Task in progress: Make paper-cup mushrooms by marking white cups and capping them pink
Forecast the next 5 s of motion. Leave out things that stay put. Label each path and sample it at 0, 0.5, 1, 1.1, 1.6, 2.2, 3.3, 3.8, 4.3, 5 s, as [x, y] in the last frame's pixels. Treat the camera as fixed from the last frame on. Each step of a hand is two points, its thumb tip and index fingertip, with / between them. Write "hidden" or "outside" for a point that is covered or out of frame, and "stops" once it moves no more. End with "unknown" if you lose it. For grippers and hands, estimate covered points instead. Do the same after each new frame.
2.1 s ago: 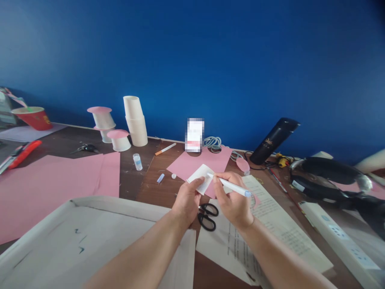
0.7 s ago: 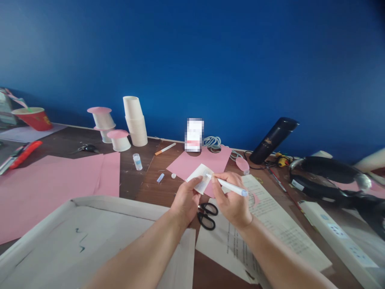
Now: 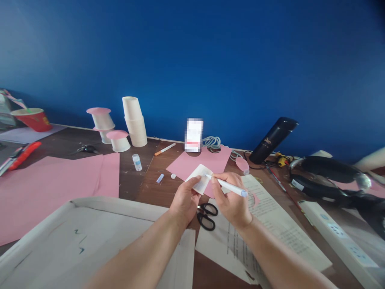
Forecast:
white paper cup: [200, 179] [199, 179] [199, 177] [198, 177] [197, 175] [195, 174] [208, 167] [201, 165] [204, 165] [205, 165]
white marker with light blue end: [227, 185] [228, 186] [234, 187] [232, 184] [223, 180] [221, 179] [225, 176] [225, 195] [225, 189] [226, 187]
left hand: [200, 176]/[199, 173] [200, 176]/[200, 173] [198, 174]/[197, 170] [198, 174]/[196, 171] [186, 166]/[195, 167] [180, 164]/[195, 167] [212, 178]/[213, 177] [204, 175]/[204, 177] [208, 176]/[208, 177] [208, 177]/[211, 177]
right hand: [214, 180]/[214, 178] [215, 181]/[214, 178] [222, 178]/[219, 170] [222, 176]/[219, 167] [213, 179]/[217, 164] [212, 177]/[215, 164] [214, 173]/[214, 162] [214, 187]/[210, 173] [213, 185]/[211, 180] [214, 183]/[211, 179]

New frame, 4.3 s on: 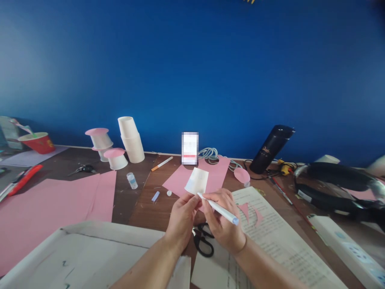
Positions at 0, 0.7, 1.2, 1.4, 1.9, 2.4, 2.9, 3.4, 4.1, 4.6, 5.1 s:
white marker with light blue end: [219, 209] [221, 206] [221, 205] [221, 204] [221, 204] [221, 205] [221, 204] [221, 203] [224, 205] [220, 203] [235, 199]
left hand: [201, 194]/[202, 195] [201, 195]/[205, 194] [200, 195]/[203, 196] [200, 195]/[202, 197] [198, 194]/[199, 197] [198, 194]/[199, 196] [197, 194]/[199, 196] [196, 193]/[197, 195] [193, 193]/[194, 194] [193, 194]/[194, 194] [190, 192]/[189, 192]
right hand: [207, 204]/[204, 199] [208, 201]/[205, 198] [207, 201]/[205, 199] [208, 200]/[205, 197] [209, 200]/[206, 197] [208, 201]/[204, 198] [208, 200]/[205, 199] [209, 200]/[206, 197] [209, 201]/[207, 196] [207, 201]/[205, 196] [225, 189]/[222, 183]

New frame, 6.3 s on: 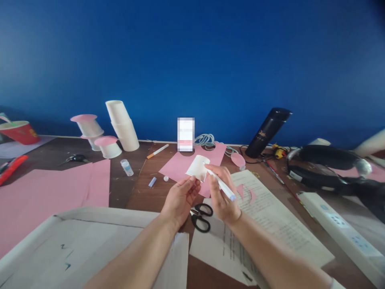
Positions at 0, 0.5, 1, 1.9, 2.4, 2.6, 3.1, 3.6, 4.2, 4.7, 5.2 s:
right hand: [212, 179]/[206, 167] [211, 178]/[207, 171] [208, 179]/[206, 177] stops

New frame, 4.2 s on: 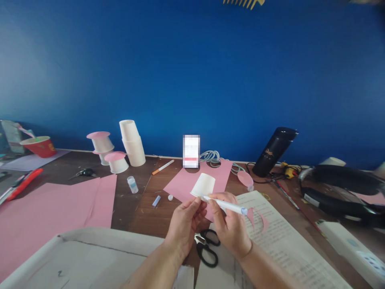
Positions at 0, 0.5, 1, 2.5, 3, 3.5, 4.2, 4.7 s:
white paper cup: [203, 186] [203, 186] [203, 186] [202, 188] [211, 191] [207, 188] [201, 186] [201, 188]
white marker with light blue end: [226, 206] [227, 205] [228, 205] [228, 203] [230, 199] [228, 204] [225, 214] [224, 211]
right hand: [212, 203]/[208, 199] [214, 202]/[210, 199] [214, 204]/[210, 200] [215, 201]/[212, 200] [220, 190]/[215, 188] unknown

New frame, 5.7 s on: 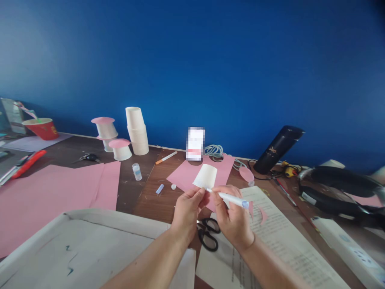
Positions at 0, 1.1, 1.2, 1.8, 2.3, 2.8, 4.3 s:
white paper cup: [206, 177] [214, 180] [211, 178] [207, 176] [207, 175] [207, 176] [216, 180]
white marker with light blue end: [229, 198] [233, 190] [237, 186] [232, 201] [231, 201] [233, 199] [234, 189]
right hand: [216, 194]/[214, 191] [224, 181]/[223, 178] [229, 180]/[229, 176] [216, 196]/[215, 190] [215, 195]/[215, 191] [217, 194]/[216, 192] [223, 181]/[220, 178]

